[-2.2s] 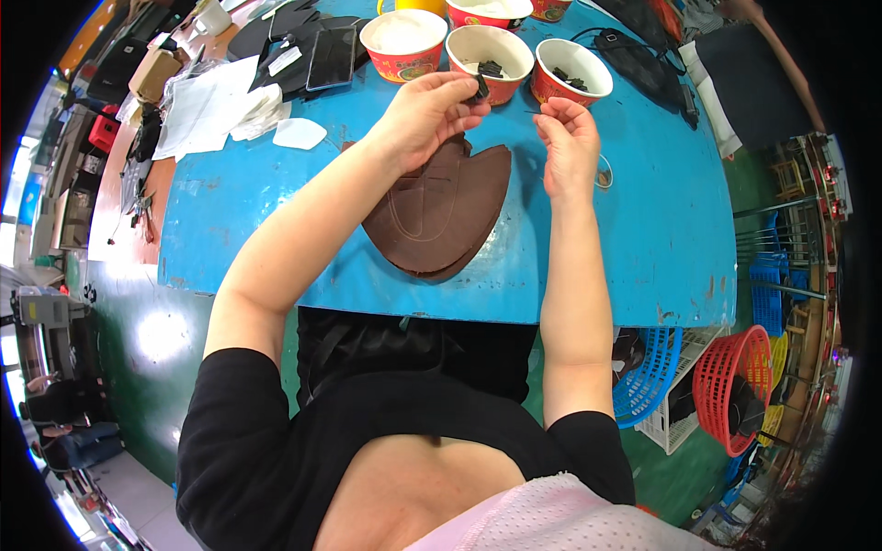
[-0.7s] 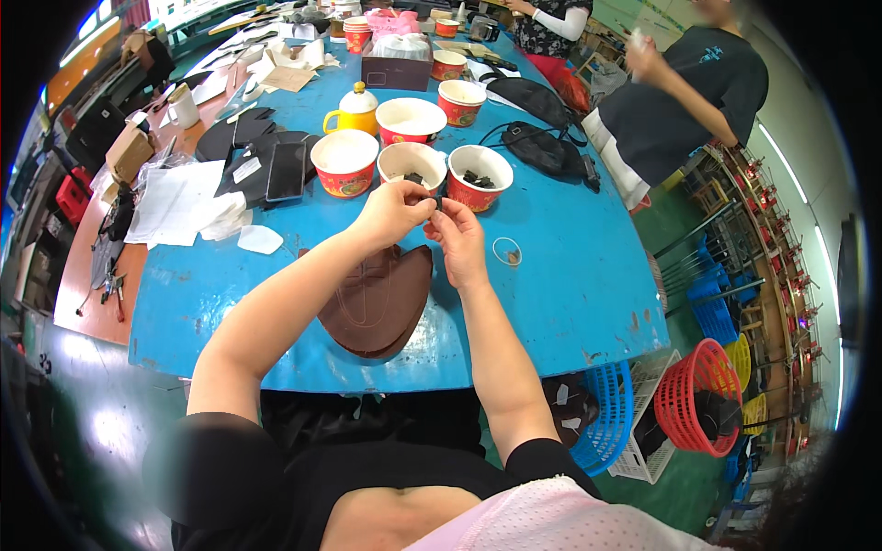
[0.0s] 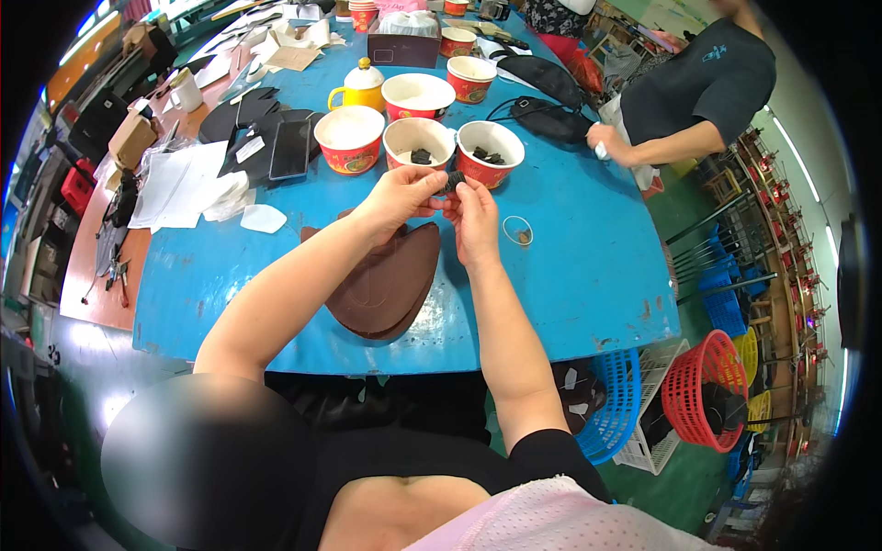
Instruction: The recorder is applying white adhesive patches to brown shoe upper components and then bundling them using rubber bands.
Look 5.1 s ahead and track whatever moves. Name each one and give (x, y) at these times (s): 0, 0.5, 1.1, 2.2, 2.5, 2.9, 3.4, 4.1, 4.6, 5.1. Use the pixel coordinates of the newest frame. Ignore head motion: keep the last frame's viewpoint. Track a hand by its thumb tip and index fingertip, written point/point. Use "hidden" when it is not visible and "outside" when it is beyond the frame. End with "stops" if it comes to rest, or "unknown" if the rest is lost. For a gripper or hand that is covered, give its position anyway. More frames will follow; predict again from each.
bunch of black strips: (449, 183) (392, 170) (381, 201) (372, 241) (376, 235) (335, 228) hidden hidden hidden hidden
small clump of black strips: (456, 179) (444, 117) (469, 157) (469, 157) hidden hidden hidden hidden hidden hidden
thin black strip: hidden hidden hidden hidden hidden (419, 228) (395, 245) (382, 253) stops
left hand: (434, 182)/(439, 176) (382, 169)/(394, 155) (384, 207)/(383, 194) (382, 238)/(387, 220) (384, 241)/(390, 216) (352, 225)/(359, 212) (370, 314)/(377, 287) (386, 337)/(392, 312) (378, 281)/(381, 261) (377, 278)/(379, 262)
right hand: (462, 184)/(454, 179) (449, 128)/(456, 118) (395, 208)/(400, 197) (397, 234)/(401, 225) (402, 233)/(406, 223) (435, 215)/(444, 207) (416, 240)/(429, 228) (406, 251)/(414, 239) (405, 252)/(410, 242) (399, 246)/(400, 229)

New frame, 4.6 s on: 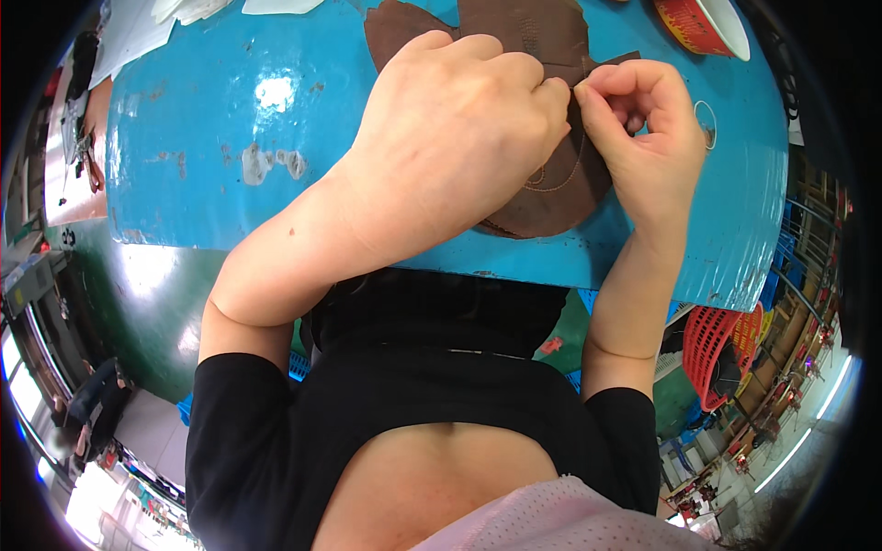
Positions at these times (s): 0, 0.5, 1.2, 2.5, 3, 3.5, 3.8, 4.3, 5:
thin black strip: hidden hidden hidden (595, 50) (560, 64) stops
left hand: (531, 125)/(548, 93) (526, 117)/(540, 91) (555, 10)/outside (520, 4)/outside (476, 76)/(491, 74) (495, 113)/(517, 105) (491, 121)/(518, 106) (490, 118)/(517, 101) (504, 96)/(523, 85)
right hand: (587, 91)/(603, 81) (580, 79)/(592, 53) (576, 37)/(589, 3) (625, 57)/(651, 42) (585, 70)/(609, 51) (584, 69)/(602, 50) (616, 74)/(606, 55) (607, 80)/(593, 59) (609, 44)/(616, 36)

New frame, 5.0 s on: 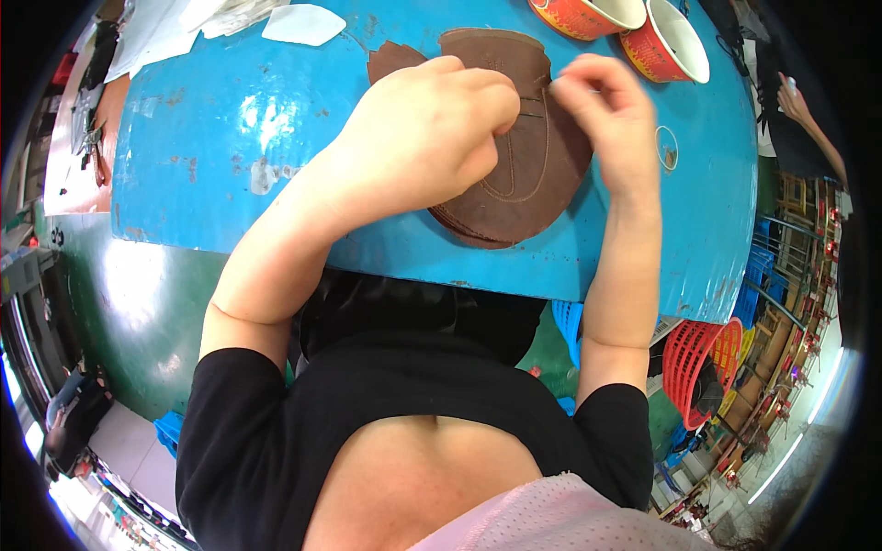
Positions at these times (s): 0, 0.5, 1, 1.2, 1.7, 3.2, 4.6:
bunch of black strips: hidden (512, 64) (516, 79) (521, 81) (519, 87) hidden hidden
thin black strip: hidden hidden hidden hidden hidden (488, 87) (468, 108)
left hand: (478, 128)/(494, 118) (538, 74)/(550, 64) (535, 91)/(548, 71) (537, 94)/(551, 71) (546, 96)/(553, 78) (430, 129)/(453, 121) (428, 143)/(450, 129)
right hand: (571, 80)/(578, 72) (544, 97)/(575, 76) (554, 101)/(580, 78) (561, 102)/(576, 77) (563, 108)/(578, 81) (513, 92)/(529, 84) (504, 125)/(485, 108)

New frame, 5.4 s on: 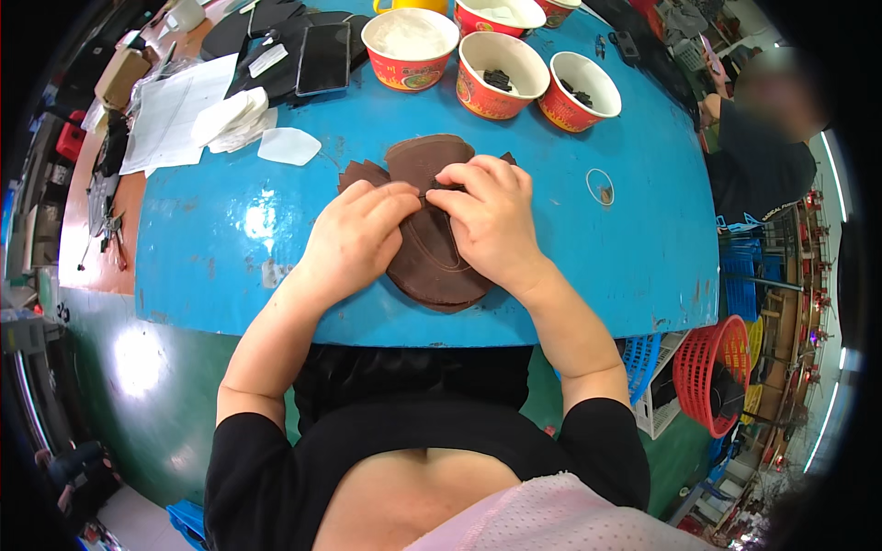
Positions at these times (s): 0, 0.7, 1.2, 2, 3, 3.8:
bunch of black strips: hidden (406, 211) (408, 206) (408, 231) hidden hidden
thin black strip: hidden hidden hidden (432, 224) (433, 201) (433, 199)
left hand: (387, 223)/(408, 208) (423, 219)/(402, 186) (418, 214)/(398, 176) (417, 234)/(416, 212) (388, 257)/(413, 228) (397, 238)/(415, 204)
right hand: (452, 207)/(442, 196) (434, 223)/(437, 209) (428, 220)/(438, 202) (446, 225)/(462, 208) (449, 198)/(459, 187) (478, 196)/(453, 191)

